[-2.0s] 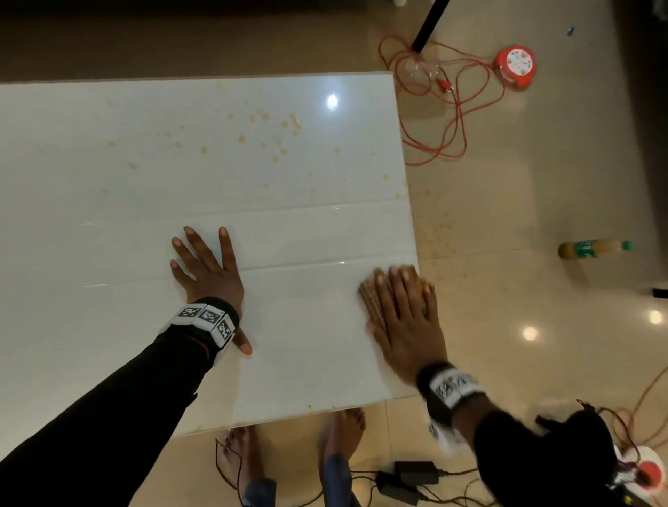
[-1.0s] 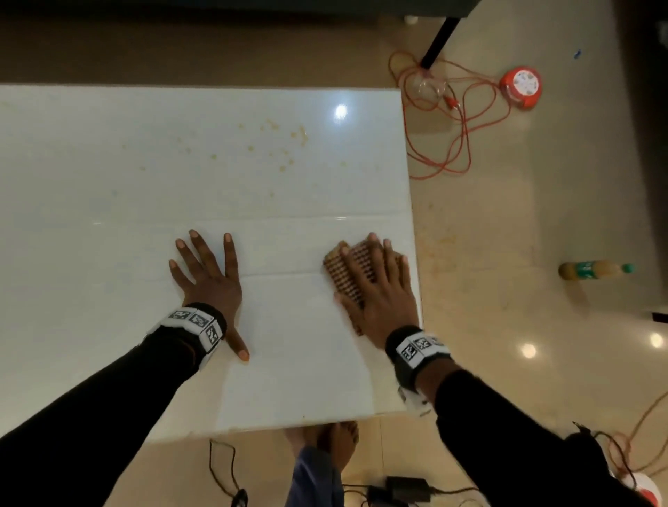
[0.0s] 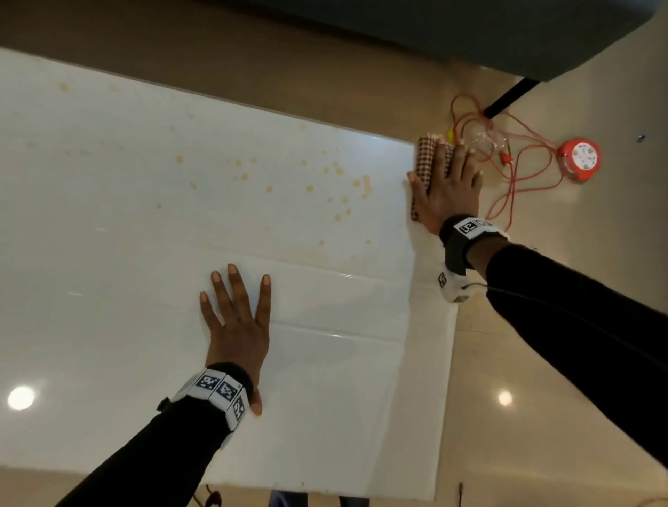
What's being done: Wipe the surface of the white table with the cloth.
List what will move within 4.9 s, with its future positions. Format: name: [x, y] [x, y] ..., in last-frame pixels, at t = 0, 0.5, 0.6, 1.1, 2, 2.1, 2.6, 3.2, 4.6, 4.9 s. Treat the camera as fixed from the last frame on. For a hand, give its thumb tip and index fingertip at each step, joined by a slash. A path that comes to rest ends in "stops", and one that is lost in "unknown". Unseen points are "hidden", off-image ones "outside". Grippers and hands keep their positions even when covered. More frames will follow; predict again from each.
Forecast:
brown checkered cloth: [438, 172] [419, 172] [413, 186] [399, 164] [351, 257] [354, 215] [337, 263] [445, 175] [291, 139] [244, 224]
left hand: [274, 411]/[249, 277] [262, 366]/[253, 274] [258, 362]/[251, 275] [268, 386]/[250, 276] unknown
right hand: [414, 173]/[443, 151] [390, 176]/[417, 151] [383, 191]/[410, 164] [370, 168]/[398, 142] [321, 275]/[341, 231] [327, 232]/[342, 188] [313, 290]/[322, 244] [424, 179]/[447, 154] [256, 143]/[295, 121] [213, 233]/[245, 196]

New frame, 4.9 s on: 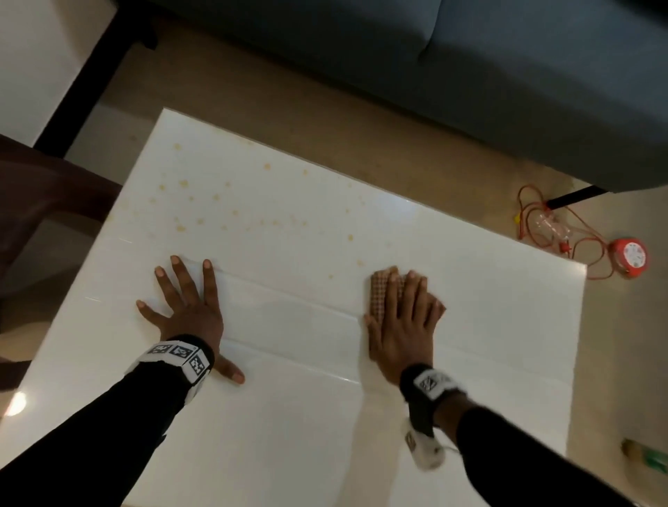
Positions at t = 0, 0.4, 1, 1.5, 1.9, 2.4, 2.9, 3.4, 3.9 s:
brown checkered cloth: [401, 304] [419, 225] [398, 233] [392, 205] [351, 284] [332, 283] [324, 244] [338, 194] [330, 199]
right hand: [374, 309]/[399, 278] [393, 226]/[418, 207] [369, 237]/[396, 213] [364, 204]/[391, 190] [322, 292]/[348, 258] [303, 296]/[327, 262] [294, 254]/[323, 224] [308, 197]/[336, 175] [304, 208]/[326, 181]

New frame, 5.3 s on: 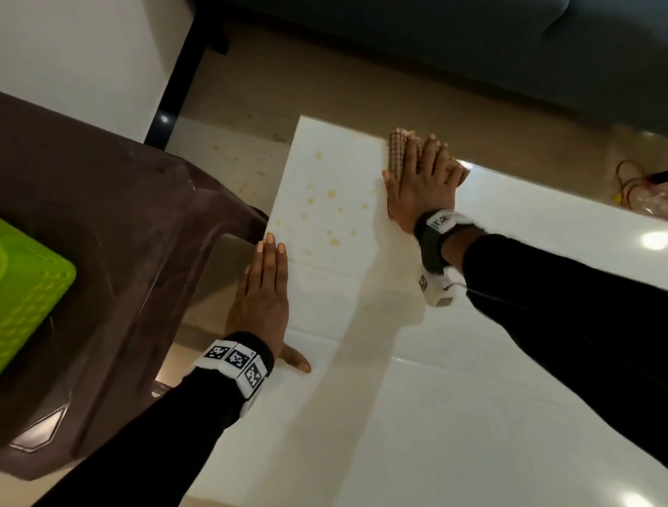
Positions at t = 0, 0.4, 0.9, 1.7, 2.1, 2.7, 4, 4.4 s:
brown checkered cloth: [420, 166] [385, 204] [352, 254] [329, 147] [287, 251] [389, 153] [589, 311] outside
left hand: [317, 372]/[273, 247] [319, 368]/[256, 247] [318, 364]/[244, 252] [311, 363]/[238, 253] [310, 360]/[225, 262] [313, 362]/[223, 266] [480, 423]/[437, 286] [516, 455]/[454, 306]
right hand: [389, 174]/[415, 148] [358, 221]/[372, 183] [322, 275]/[342, 232] [298, 161]/[320, 125] [259, 287]/[270, 238] [359, 157]/[384, 125] [556, 316]/[581, 281] outside

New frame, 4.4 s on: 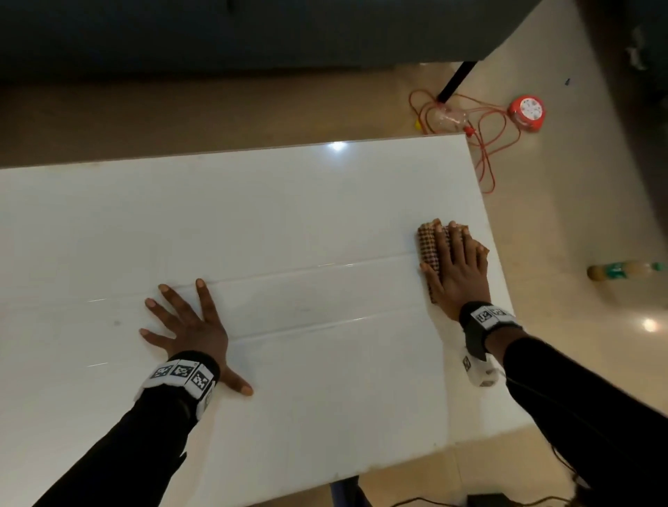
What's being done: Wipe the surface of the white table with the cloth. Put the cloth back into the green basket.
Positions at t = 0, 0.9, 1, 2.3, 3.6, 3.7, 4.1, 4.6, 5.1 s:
brown checkered cloth: [447, 255] [144, 350] [81, 393] [312, 456] hidden hidden hidden hidden hidden
left hand: [263, 392]/[184, 288] [51, 477]/[19, 434] [19, 501]/outside [133, 506]/[98, 466] unknown
right hand: [427, 262]/[444, 229] [105, 380]/[133, 332] [44, 434]/[68, 376] [305, 502]/[294, 441] unknown

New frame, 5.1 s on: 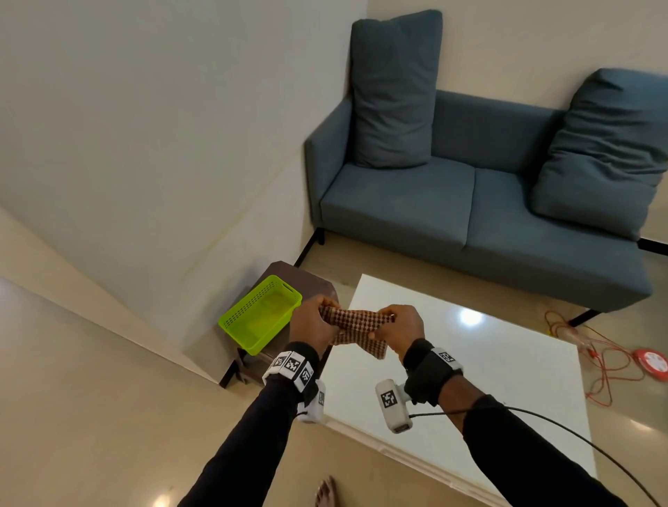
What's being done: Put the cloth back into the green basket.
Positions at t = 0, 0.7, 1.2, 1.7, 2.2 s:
brown checkered cloth: [357, 326] [325, 324] [286, 317] [262, 318] [262, 316]
left hand: [339, 330]/[338, 312] [306, 309]/[307, 309] [269, 309]/[272, 315] [249, 321]/[246, 328] [253, 327]/[249, 324]
right hand: [374, 332]/[376, 321] [340, 310]/[341, 305] [303, 302]/[298, 299] [273, 303]/[269, 301] [273, 303]/[272, 303]

